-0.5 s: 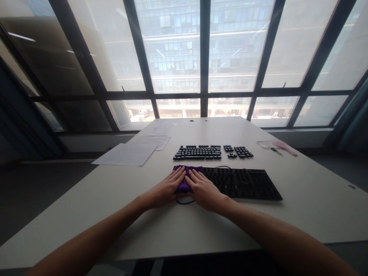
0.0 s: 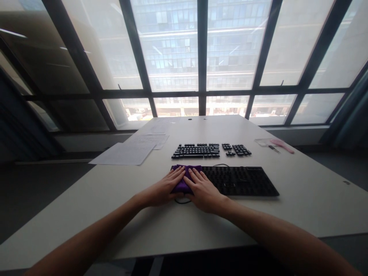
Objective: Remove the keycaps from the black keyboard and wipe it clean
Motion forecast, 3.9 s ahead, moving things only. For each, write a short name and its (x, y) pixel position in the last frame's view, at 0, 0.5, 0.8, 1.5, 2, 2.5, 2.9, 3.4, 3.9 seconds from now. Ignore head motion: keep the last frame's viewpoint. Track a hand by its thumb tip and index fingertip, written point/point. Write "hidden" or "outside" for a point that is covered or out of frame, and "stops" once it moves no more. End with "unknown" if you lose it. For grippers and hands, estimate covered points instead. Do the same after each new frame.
purple cleaning cloth: (185, 180) (186, 180) (185, 181) (184, 177) (184, 180) (183, 189) (187, 185) (186, 176) (187, 177)
left hand: (183, 196)/(187, 171) (185, 193)/(186, 167) (185, 196)/(188, 170) (180, 181)/(187, 166) (183, 191)/(190, 171) (182, 196)/(188, 170) (180, 198)/(184, 168) stops
right hand: (185, 195)/(182, 175) (194, 180)/(188, 170) (187, 193)/(185, 172) (192, 179)/(181, 172) (188, 188)/(184, 177) (189, 193)/(180, 179) (198, 186)/(190, 185) (195, 176)/(188, 157) (197, 178)/(191, 171)

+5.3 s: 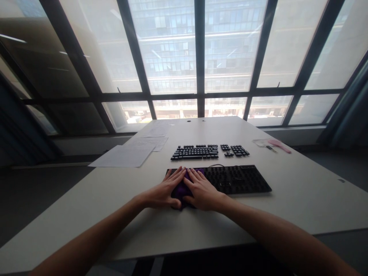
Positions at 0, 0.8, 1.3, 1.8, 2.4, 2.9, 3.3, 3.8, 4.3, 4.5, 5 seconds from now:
purple cleaning cloth: (183, 187) (184, 189) (184, 188) (184, 188) (183, 188) (183, 188) (183, 188) (187, 182) (186, 182) (186, 182) (187, 179)
left hand: (182, 207)/(187, 170) (183, 198)/(188, 172) stops
right hand: (183, 200)/(181, 174) (185, 192)/(181, 179) (186, 196)/(181, 179) unknown

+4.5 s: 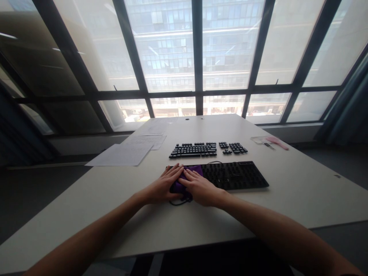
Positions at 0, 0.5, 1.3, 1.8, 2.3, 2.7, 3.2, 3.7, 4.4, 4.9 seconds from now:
purple cleaning cloth: (184, 180) (185, 177) (184, 179) (184, 178) (185, 176) (184, 177) (186, 176) (191, 166) (199, 163) (191, 168)
left hand: (182, 197)/(185, 167) (181, 182)/(185, 164) (182, 193)/(188, 169) stops
right hand: (187, 192)/(176, 178) (190, 182)/(179, 177) (184, 190)/(178, 179) (185, 187)/(180, 176) (187, 184)/(183, 180) (187, 184)/(181, 177) (189, 181)/(183, 172) (194, 169)/(191, 167) (205, 166)/(198, 164) (191, 176)/(189, 168)

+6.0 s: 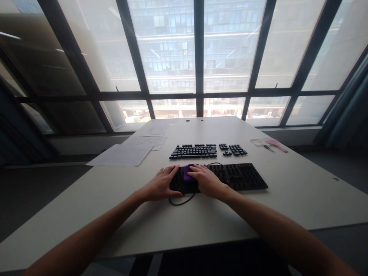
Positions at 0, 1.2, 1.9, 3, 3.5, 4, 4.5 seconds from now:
purple cleaning cloth: (189, 172) (196, 170) (189, 172) (190, 174) (198, 171) (192, 173) (201, 166)
black keyboard without keycaps: (214, 178) (211, 178) (211, 177) (211, 177) (208, 177) stops
right hand: (198, 181)/(186, 175) (202, 175)/(197, 170) (193, 179)/(185, 170) (195, 183)/(185, 175) (202, 176)/(198, 171) (199, 180)/(192, 169) (207, 166)/(200, 159)

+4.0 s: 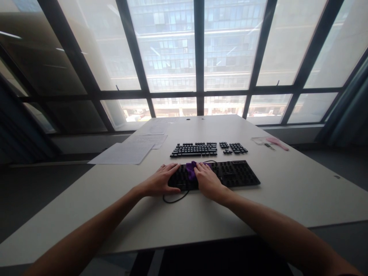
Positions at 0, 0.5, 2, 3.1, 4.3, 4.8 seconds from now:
purple cleaning cloth: (192, 171) (201, 164) (193, 171) (205, 168) (208, 164) (210, 166)
left hand: (179, 191)/(182, 165) (178, 191)/(181, 165) (178, 191)/(181, 165) (178, 191)/(180, 165) (211, 194)/(213, 164) (208, 185)/(214, 165)
right hand: (199, 178)/(193, 167) (207, 165)/(201, 157) (200, 177)/(193, 167) (211, 171)/(208, 168) (205, 177)/(205, 162) (208, 176)/(204, 176)

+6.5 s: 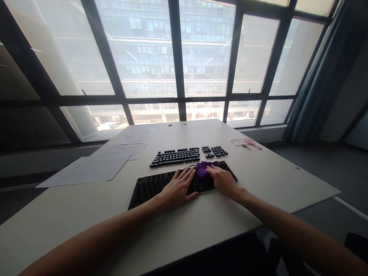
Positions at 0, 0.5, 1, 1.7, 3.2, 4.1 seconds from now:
purple cleaning cloth: (204, 169) (214, 168) (215, 168) (217, 171) (222, 168) (217, 170)
right hand: (215, 175)/(204, 169) (229, 173)/(216, 169) (222, 178)/(210, 169) (225, 182)/(211, 172) (231, 173)/(223, 170) (228, 177)/(217, 173)

